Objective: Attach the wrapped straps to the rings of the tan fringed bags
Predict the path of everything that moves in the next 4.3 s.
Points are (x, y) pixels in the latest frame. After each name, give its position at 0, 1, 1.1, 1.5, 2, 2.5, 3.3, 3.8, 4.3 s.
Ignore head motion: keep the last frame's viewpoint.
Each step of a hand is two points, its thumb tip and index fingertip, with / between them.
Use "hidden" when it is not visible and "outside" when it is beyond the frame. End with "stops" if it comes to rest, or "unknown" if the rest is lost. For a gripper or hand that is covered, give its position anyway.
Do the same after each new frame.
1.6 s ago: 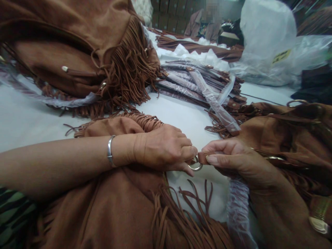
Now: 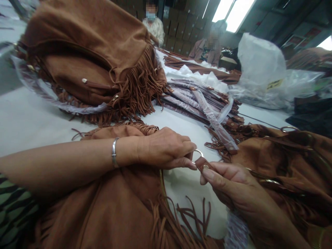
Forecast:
tan fringed suede bag: (117, 201) (119, 204) (119, 201) (113, 199) (121, 189) (123, 195) (129, 203) stops
plastic-wrapped brown strap: (237, 228) outside outside (242, 243) (236, 199) (241, 197) (274, 175) (240, 165) (245, 184)
left hand: (195, 169)/(189, 155) (202, 173)/(197, 158) (203, 171)/(198, 158) (205, 179)/(205, 161) (204, 132)/(192, 134) (212, 147)/(206, 141) (331, 233)/(268, 203) (251, 154)/(230, 155) (252, 172)/(234, 169)
right hand: (202, 169)/(203, 183) (215, 166)/(214, 182) (215, 164)/(213, 180) (217, 159)/(218, 169) (227, 202)/(223, 186) (234, 198)/(225, 194) (294, 201)/(263, 176) (240, 171)/(227, 179) (253, 169)/(234, 158)

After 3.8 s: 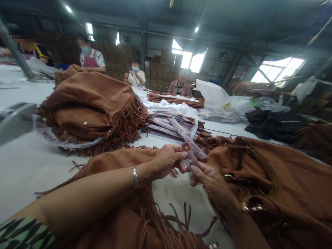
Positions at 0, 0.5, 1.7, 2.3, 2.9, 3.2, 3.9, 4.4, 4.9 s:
tan fringed suede bag: (122, 214) (122, 214) (114, 222) (111, 223) (113, 224) (112, 225) (109, 228) (107, 229) (110, 227)
plastic-wrapped brown strap: (192, 163) (198, 175) (199, 180) (184, 171) (179, 170) (180, 172) (181, 176) stops
left hand: (192, 153)/(188, 158) (197, 165)/(192, 168) (192, 218)/(187, 212) (177, 196)/(179, 196) (173, 167)/(182, 206) (179, 181)/(191, 216) (175, 188)/(183, 200) (181, 183)/(179, 214) (178, 196)/(182, 209)
right hand: (191, 166)/(189, 175) (198, 163)/(192, 160) (200, 171)/(198, 180) (189, 179)/(188, 180) (180, 183)/(180, 194) (182, 187)/(182, 198) (185, 196)/(182, 195) (183, 194)/(184, 198) (182, 198)/(182, 197)

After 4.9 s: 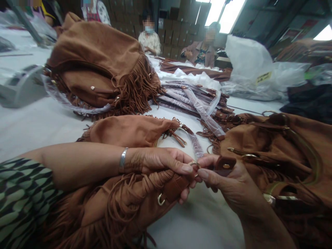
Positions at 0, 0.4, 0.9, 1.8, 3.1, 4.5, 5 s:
tan fringed suede bag: (122, 183) (122, 182) (118, 183) (116, 184) hidden (109, 188) (107, 190)
left hand: (194, 168)/(196, 182) (195, 171)/(192, 183) (199, 162)/(195, 180) (194, 168)/(199, 183) unknown
right hand: (197, 171)/(196, 170) (195, 168)/(195, 168) (193, 174)/(194, 179) (196, 172)/(197, 173) (189, 167)/(194, 166) (194, 165)/(191, 161) (187, 171)/(187, 163)

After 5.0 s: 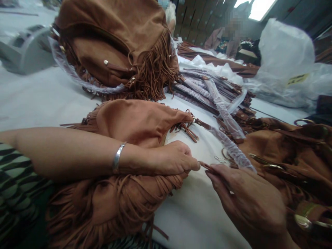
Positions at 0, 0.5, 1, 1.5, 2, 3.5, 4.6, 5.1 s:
tan fringed suede bag: (119, 180) (118, 184) (124, 185) (123, 188) (118, 182) (112, 184) (108, 191) (110, 193)
plastic-wrapped brown strap: (236, 154) (234, 153) (214, 149) (206, 143) (215, 147) (209, 149) (203, 156) (193, 157)
left hand: (198, 167)/(192, 170) (198, 164)/(190, 168) (194, 163)/(189, 162) (199, 161)/(189, 160) (204, 167)/(185, 173) (206, 181)/(195, 181) (212, 191)/(195, 182) (201, 204)/(200, 188)
right hand: (209, 174)/(211, 166) (206, 171)/(206, 167) (204, 166)/(203, 155) (205, 162)/(201, 149) (204, 162)/(206, 154) (215, 181)/(213, 165) (216, 181)/(215, 182) (203, 186)/(201, 201)

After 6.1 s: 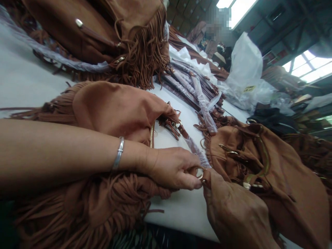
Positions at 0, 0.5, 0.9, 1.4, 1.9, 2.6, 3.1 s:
tan fringed suede bag: (99, 180) (98, 181) (99, 183) (101, 187) (101, 188) (98, 185) (105, 175)
plastic-wrapped brown strap: (200, 156) (192, 149) (193, 145) (190, 143) (188, 143) (182, 145) (196, 144)
left hand: (197, 185)/(189, 180) (204, 172)/(190, 170) (200, 168)/(190, 168) (198, 176)/(195, 176) (199, 179)/(193, 181) (198, 184)/(193, 181) (213, 163)/(198, 183)
right hand: (207, 180)/(205, 175) (206, 166)/(204, 169) (205, 168)/(195, 161) (212, 169)/(201, 156) (211, 169)/(201, 159) (205, 163)/(198, 168) (212, 164)/(202, 166)

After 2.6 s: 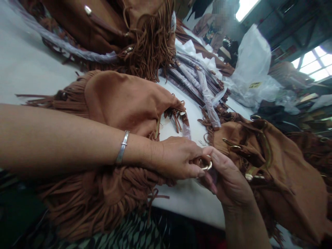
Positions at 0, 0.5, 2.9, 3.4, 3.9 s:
tan fringed suede bag: (109, 169) (119, 159) hidden hidden outside
plastic-wrapped brown strap: (188, 136) (203, 135) hidden hidden hidden
left hand: (203, 172)/(198, 170) (221, 151)/(204, 170) unknown
right hand: (211, 153)/(203, 158) (219, 154)/(207, 156) unknown

